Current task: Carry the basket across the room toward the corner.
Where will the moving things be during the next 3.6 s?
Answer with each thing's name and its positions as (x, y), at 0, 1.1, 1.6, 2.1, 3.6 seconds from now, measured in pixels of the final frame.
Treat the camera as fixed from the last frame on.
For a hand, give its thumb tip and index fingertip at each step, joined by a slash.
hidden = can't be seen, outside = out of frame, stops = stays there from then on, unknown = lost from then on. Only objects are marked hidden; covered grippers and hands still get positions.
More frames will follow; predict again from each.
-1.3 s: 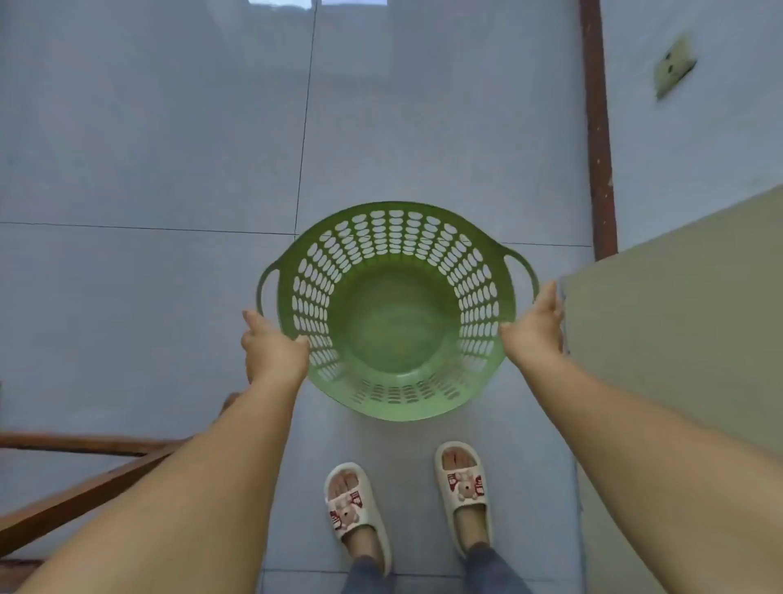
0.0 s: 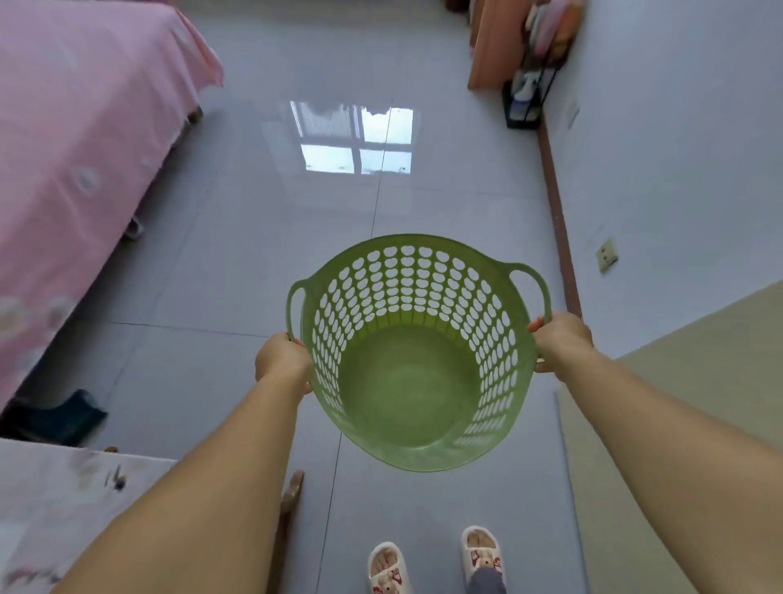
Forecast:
green plastic basket: (416, 353) (318, 32) outside outside outside
left hand: (292, 358)/(303, 351) (220, 14)/(228, 1) outside outside outside
right hand: (540, 335)/(526, 334) outside outside outside outside

